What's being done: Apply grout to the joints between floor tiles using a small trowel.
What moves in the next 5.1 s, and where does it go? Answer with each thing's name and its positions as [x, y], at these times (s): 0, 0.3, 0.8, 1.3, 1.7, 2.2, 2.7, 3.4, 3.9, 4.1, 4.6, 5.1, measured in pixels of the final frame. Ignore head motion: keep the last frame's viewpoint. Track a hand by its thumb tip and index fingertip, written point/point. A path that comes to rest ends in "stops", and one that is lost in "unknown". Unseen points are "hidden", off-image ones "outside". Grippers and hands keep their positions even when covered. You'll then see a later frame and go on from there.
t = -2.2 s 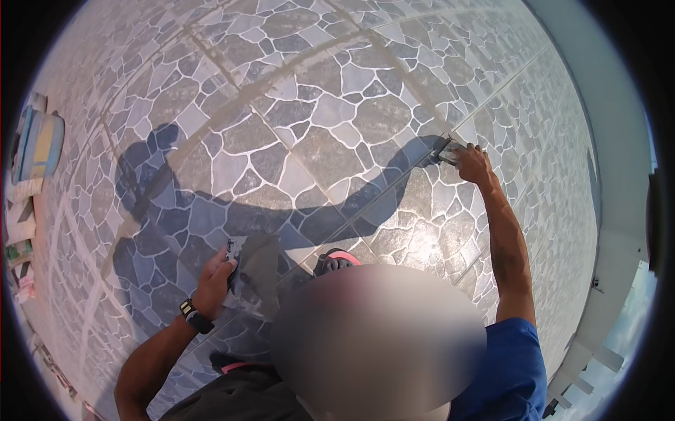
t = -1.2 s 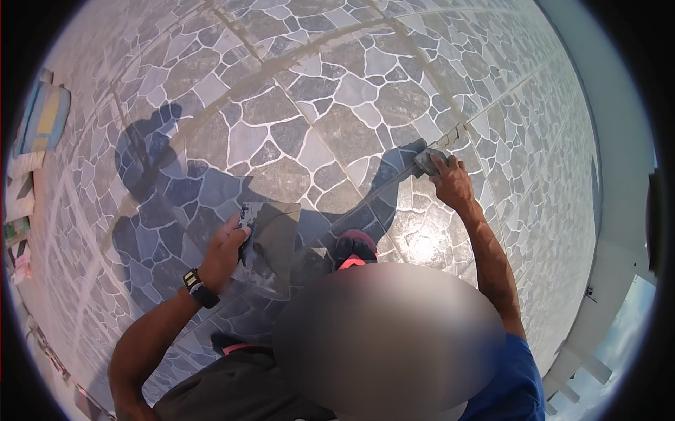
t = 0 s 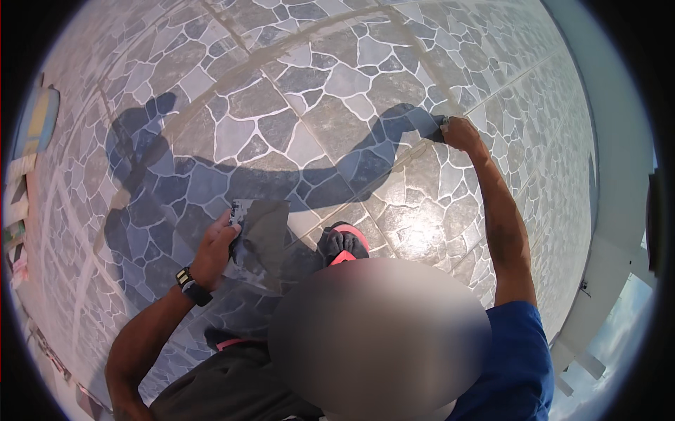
wide metal scraper loaded with grout: [257, 243] [263, 241] [272, 242] [271, 238] [223, 242] [214, 224] [229, 235] [208, 258] [221, 248] [230, 240] [235, 230] [222, 228]
small flat grout trowel: [444, 128] [376, 172] [472, 133] [464, 133] [468, 151] [474, 169] [480, 188] [465, 132] [413, 141] [382, 179] [488, 200] [483, 209]
left hand: [237, 226]/[248, 210] [243, 222]/[255, 208] [252, 225]/[264, 214] [251, 222]/[263, 210] [200, 227]/[209, 211] [186, 210]/[195, 191] [203, 216]/[216, 197] [183, 249]/[196, 222] [190, 236]/[201, 212] [203, 229]/[216, 205] [212, 219]/[224, 194] [198, 217]/[208, 195]
right hand: [438, 124]/[446, 133] [375, 182]/[383, 173] [471, 144]/[476, 139] [460, 140]/[464, 134] [469, 164]/[468, 156] [476, 183]/[478, 173] [478, 202]/[479, 189] [464, 115]/[468, 125] [411, 154]/[416, 144] [386, 190]/[389, 177] [489, 211]/[492, 202] [486, 218]/[488, 208]

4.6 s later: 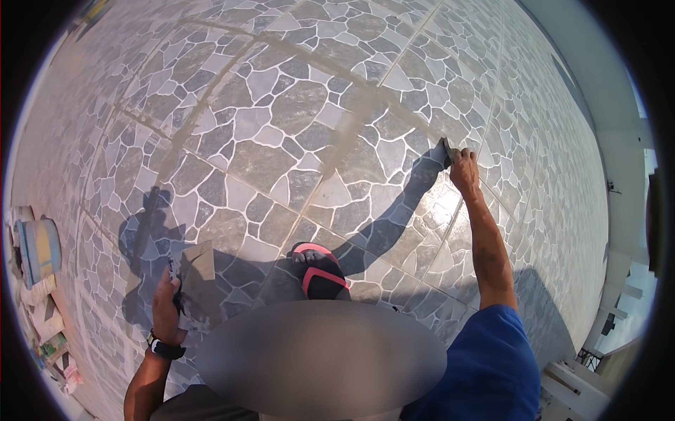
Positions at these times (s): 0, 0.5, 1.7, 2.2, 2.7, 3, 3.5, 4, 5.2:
wide metal scraper loaded with grout: [196, 284] [190, 286] [186, 294] [192, 286] [186, 289] [183, 301] [171, 300] [151, 300] [164, 316]
small flat grout trowel: [449, 152] [448, 163] [480, 152] [491, 187] [433, 122] [379, 93] [309, 185] [232, 253] [151, 317]
left hand: [174, 281]/[181, 261] [166, 284]/[173, 264] [161, 289]/[168, 271] [165, 280]/[169, 265] [162, 286]/[170, 268] [156, 297]/[162, 280] [148, 295]/[154, 273] [135, 303]/[139, 288] [148, 319]/[147, 302]
right hand: [455, 162]/[454, 152] [456, 170]/[453, 160] [480, 150]/[481, 150] [490, 179]/[492, 184] [427, 113]/[432, 121] [370, 87]/[381, 94] [316, 196]/[311, 182] [244, 257]/[238, 242] [176, 326]/[142, 321]

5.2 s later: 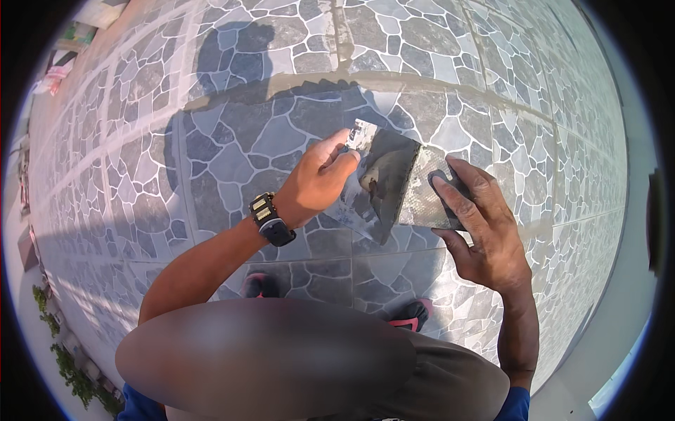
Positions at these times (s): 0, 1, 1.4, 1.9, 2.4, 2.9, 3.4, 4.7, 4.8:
wide metal scraper loaded with grout: [371, 179] [293, 271] [296, 282] [301, 285] [300, 288] [305, 284] [289, 299] [278, 307] [282, 306]
small flat grout trowel: [430, 187] [500, 118] [508, 119] [517, 100] [514, 112] [504, 101] [501, 103] [503, 145] [500, 147]
left hand: [354, 155]/[349, 133] [271, 258]/[277, 234] [270, 274]/[267, 246] [274, 277]/[271, 251] [274, 280]/[271, 253] [281, 274]/[281, 248] [264, 294]/[264, 263] [244, 303]/[244, 270] [249, 302]/[250, 269]
right hand: [444, 232]/[437, 182] [510, 133]/[504, 108] [519, 133]/[506, 112] [520, 106]/[517, 96] [512, 109]/[514, 112] [497, 87]/[503, 95] [511, 107]/[509, 103] [522, 158]/[504, 137] [519, 164]/[501, 144]

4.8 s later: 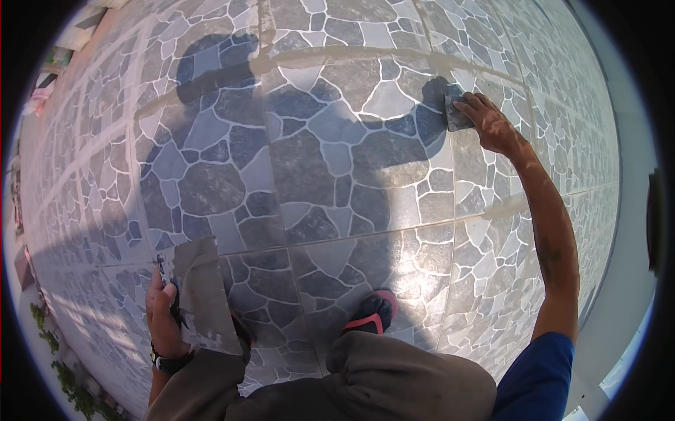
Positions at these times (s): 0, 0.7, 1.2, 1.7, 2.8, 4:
wide metal scraper loaded with grout: [200, 295] [199, 297] [202, 294] [209, 281] [194, 284] [207, 278]
small flat grout trowel: [459, 112] [461, 143] [444, 99] [476, 185] [451, 145] [446, 196]
left hand: [162, 286]/[171, 256] [166, 293]/[174, 258] [168, 284]/[174, 252] [177, 269]/[190, 238] [162, 270]/[182, 240] [175, 260]/[190, 232]
right hand: [485, 129]/[459, 108] [489, 161]/[462, 137] [451, 113]/[450, 101] [472, 196]/[482, 192] [464, 162]/[462, 147] [443, 199]/[453, 196]

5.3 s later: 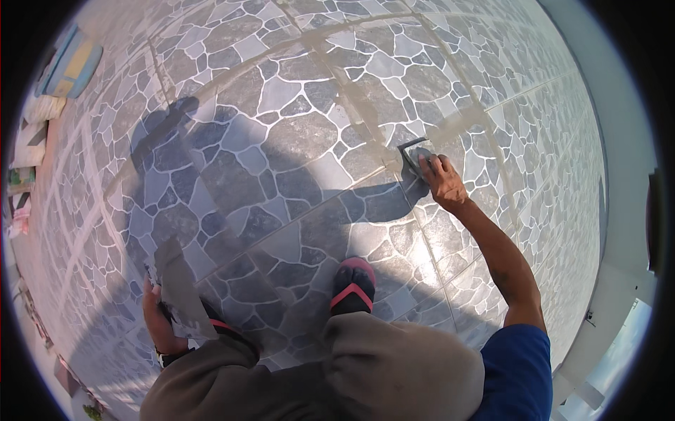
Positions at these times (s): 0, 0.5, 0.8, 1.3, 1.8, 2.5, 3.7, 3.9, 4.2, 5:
wide metal scraper loaded with grout: [180, 289] [183, 288] [181, 287] [178, 297] [186, 288] [216, 355] [215, 369] [215, 363] [216, 359] [210, 356]
small flat grout trowel: [418, 158] [438, 141] [373, 173] [366, 178] [351, 178] [248, 171] [192, 112] [198, 109] [212, 119] [220, 167]
left hand: [153, 290]/[159, 269] [156, 287]/[162, 269] [152, 285]/[162, 266] [157, 300]/[159, 282] [160, 289]/[171, 279] [193, 357]/[193, 338] [202, 372]/[200, 355] [200, 366]/[201, 348] [200, 362]/[201, 343] [193, 360]/[195, 340]
right hand: [433, 175]/[422, 158] [434, 149]/[441, 143] [371, 190]/[378, 180] [380, 174]/[369, 170] [372, 184]/[361, 173] [269, 144]/[243, 158] [211, 105]/[182, 110] [215, 101]/[192, 107] [225, 108]/[201, 116] [242, 157]/[208, 166]

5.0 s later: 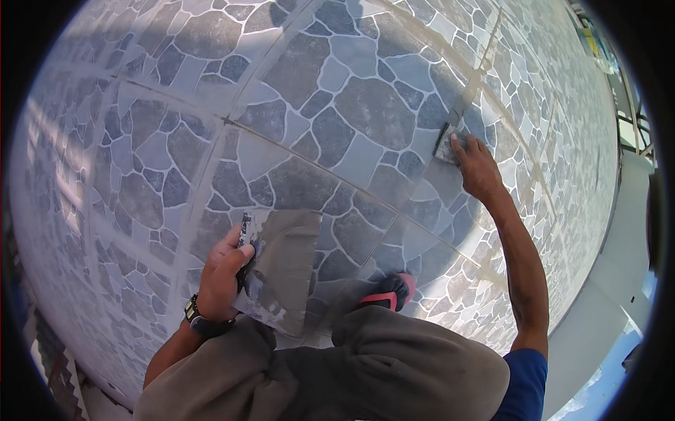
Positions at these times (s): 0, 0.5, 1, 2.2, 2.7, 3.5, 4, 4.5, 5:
wide metal scraper loaded with grout: [278, 266] [286, 229] [308, 193] [303, 239] [306, 241] [308, 243] [305, 248] [284, 224] [302, 200]
small flat grout trowel: [450, 145] [435, 163] [368, 182] [433, 177] [423, 204] [407, 217] [485, 87] [461, 105] [377, 246]
left hand: [247, 248]/[264, 222] [261, 213]/[278, 193] [280, 177]/[292, 157] [276, 223]/[284, 217] [276, 228]/[286, 219] [280, 231]/[292, 221] [278, 234]/[291, 216] [258, 206]/[275, 192] [276, 177]/[297, 164]
right hand: [466, 165]/[452, 135] [459, 186]/[445, 157] [409, 215]/[371, 174] [451, 198]/[438, 169] [437, 224]/[427, 198] [425, 242]/[413, 216] [493, 98]/[493, 88] [474, 123]/[466, 103] [395, 264]/[389, 248]

